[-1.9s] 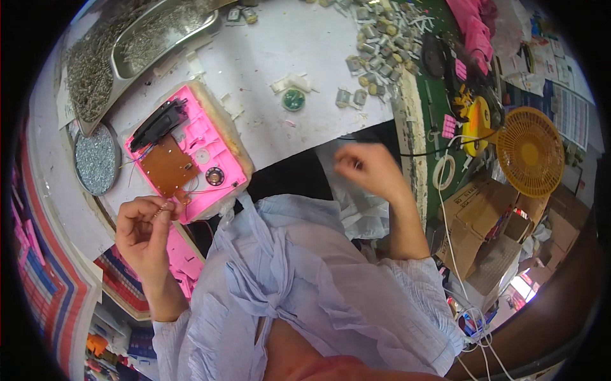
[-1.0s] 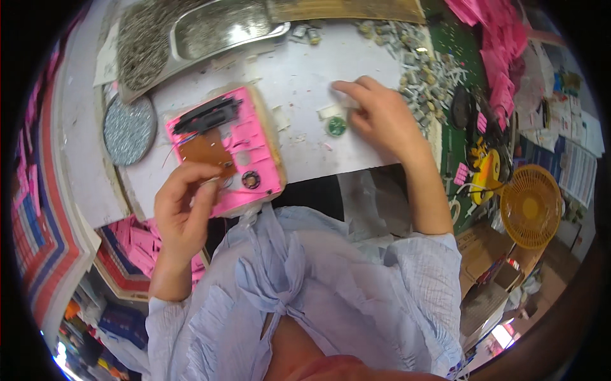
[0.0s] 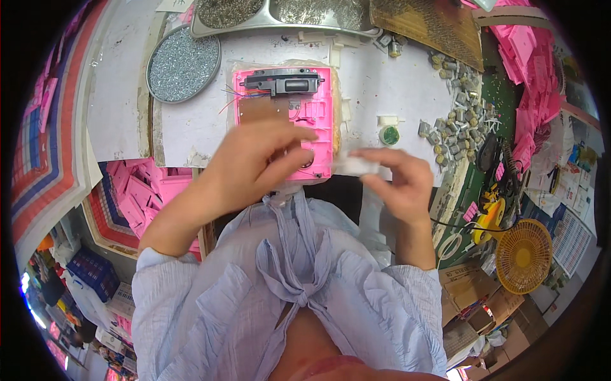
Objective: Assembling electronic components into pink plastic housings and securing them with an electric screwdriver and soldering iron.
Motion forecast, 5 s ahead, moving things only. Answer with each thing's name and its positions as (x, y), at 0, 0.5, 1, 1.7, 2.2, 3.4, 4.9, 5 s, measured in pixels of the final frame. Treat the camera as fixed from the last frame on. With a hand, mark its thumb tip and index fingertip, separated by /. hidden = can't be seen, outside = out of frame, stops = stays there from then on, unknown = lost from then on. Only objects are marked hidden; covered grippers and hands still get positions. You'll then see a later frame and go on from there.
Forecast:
small white plastic part: (357, 166) (329, 140) (316, 134) stops
small silver motor: hidden hidden hidden hidden (380, 80) (425, 136) (318, 149) (318, 149)
left hand: (308, 158)/(313, 148) (284, 127)/(283, 118) (288, 127)/(284, 122) (282, 127)/(281, 124) (340, 92)/(345, 76) (401, 0)/outside (304, 175)/(300, 167) (304, 176)/(301, 168)
right hand: (365, 174)/(365, 151) (347, 152)/(343, 135) (332, 145)/(325, 128) (363, 111)/(370, 102) (386, 94)/(387, 86) (417, 149)/(424, 118) (329, 157)/(305, 133) (328, 157)/(304, 134)

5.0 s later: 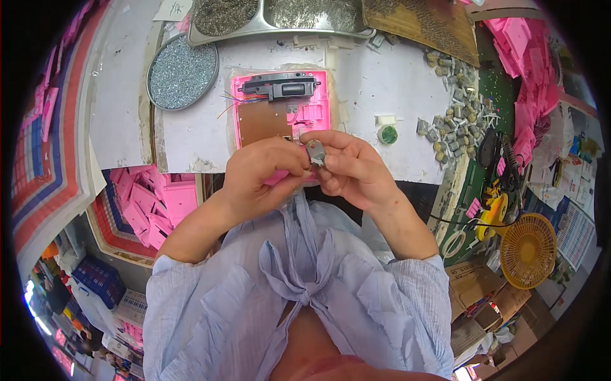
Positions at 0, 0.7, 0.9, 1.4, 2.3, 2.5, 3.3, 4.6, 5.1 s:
small silver motor: (316, 151) (316, 156) (317, 155) (313, 155) (316, 156) (368, 118) (319, 112) (314, 112) hidden
thin colored wires: (244, 100) (244, 100) (244, 100) (244, 100) (244, 100) (248, 101) (258, 105) (253, 107) (247, 112)
left hand: (304, 178)/(300, 171) (301, 177)/(302, 169) (292, 165)/(296, 158) (290, 163)/(293, 153) (291, 163)/(287, 135) (301, 136)/(306, 123) (246, 118)/(245, 108) (244, 124)/(240, 113) (244, 119)/(235, 98)
right hand: (326, 158)/(303, 137) (322, 167)/(304, 143) (318, 170)/(305, 139) (310, 167)/(310, 134) (326, 164)/(323, 151) (362, 132)/(370, 115) (329, 119)/(325, 104) (319, 112)/(314, 101) (264, 112)/(260, 103)

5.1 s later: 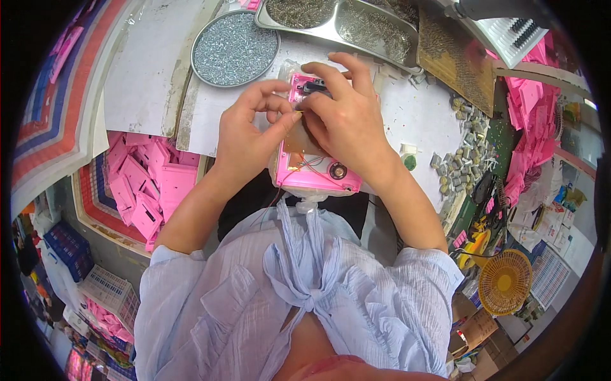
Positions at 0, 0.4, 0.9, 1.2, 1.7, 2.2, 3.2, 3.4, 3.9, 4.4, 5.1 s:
black soldering iron: hidden hidden hidden hidden hidden hidden hidden hidden hidden (503, 236) (398, 193)
thin colored wires: (299, 110) (310, 123) (334, 108) (336, 108) (330, 127) (331, 123) (355, 117) (358, 124) (360, 125) (352, 129) (354, 130)
left hand: (290, 116)/(287, 93) (290, 83)/(281, 59) (321, 114)/(325, 99) (306, 110)/(306, 100) (314, 148)/(318, 141) (313, 126)/(317, 111) (348, 126)/(361, 108) (346, 125)/(352, 115) (355, 128)/(354, 120) (347, 132)/(349, 126) (347, 132)/(349, 127)
right hand: (312, 115)/(312, 106) (326, 117)/(326, 110) (358, 105)/(362, 97) (359, 107)/(373, 91) (343, 147)/(346, 137) (346, 124)/(347, 115) (362, 124)/(368, 117) (361, 127)/(367, 120) (489, 216)/(492, 212) (505, 247)/(507, 241) (385, 192)/(402, 181)

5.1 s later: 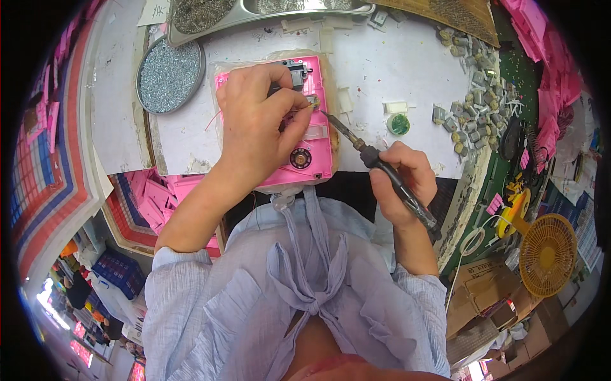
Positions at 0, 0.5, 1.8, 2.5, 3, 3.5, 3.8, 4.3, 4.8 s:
black soldering iron: (384, 169) (379, 163) (387, 157) (372, 154) (369, 157) (383, 154) (383, 156) (376, 156) (375, 157)
right hand: (368, 170)/(384, 152) (364, 162)/(379, 146) (373, 159)/(388, 140) (355, 154)/(371, 138) (357, 155)/(371, 144) (366, 152)/(375, 141) (366, 155)/(375, 145) (361, 157)/(370, 147) (361, 155)/(366, 149)

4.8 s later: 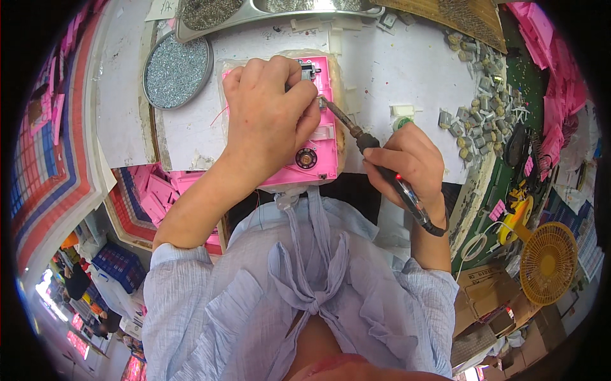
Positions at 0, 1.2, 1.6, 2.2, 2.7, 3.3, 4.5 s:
black soldering iron: (380, 159) (405, 155) (405, 156) (388, 157) (381, 156) (399, 152) (406, 154)
right hand: (367, 157)/(372, 151) (389, 153)/(402, 142) (389, 154)/(403, 143) (375, 156)/(384, 146) (367, 156)/(375, 147) (381, 153)/(395, 136) (389, 154)/(405, 139)

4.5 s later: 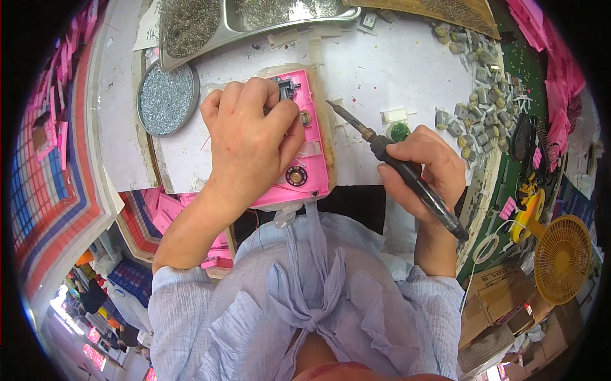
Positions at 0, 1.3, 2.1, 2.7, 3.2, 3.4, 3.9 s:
black soldering iron: (397, 163) (401, 163) (331, 115) (286, 118) (357, 125) (356, 152) (331, 163)
left hand: (293, 121)/(290, 116) (281, 138)/(263, 105) (263, 126)/(260, 125) (241, 122)/(239, 118) (259, 124)/(252, 120) stops
right hand: (381, 165)/(394, 148) (385, 164)/(399, 146) (296, 133)/(290, 75) (280, 129)/(239, 101) (332, 139)/(341, 99) (340, 154)/(344, 131) (318, 164)/(312, 148)

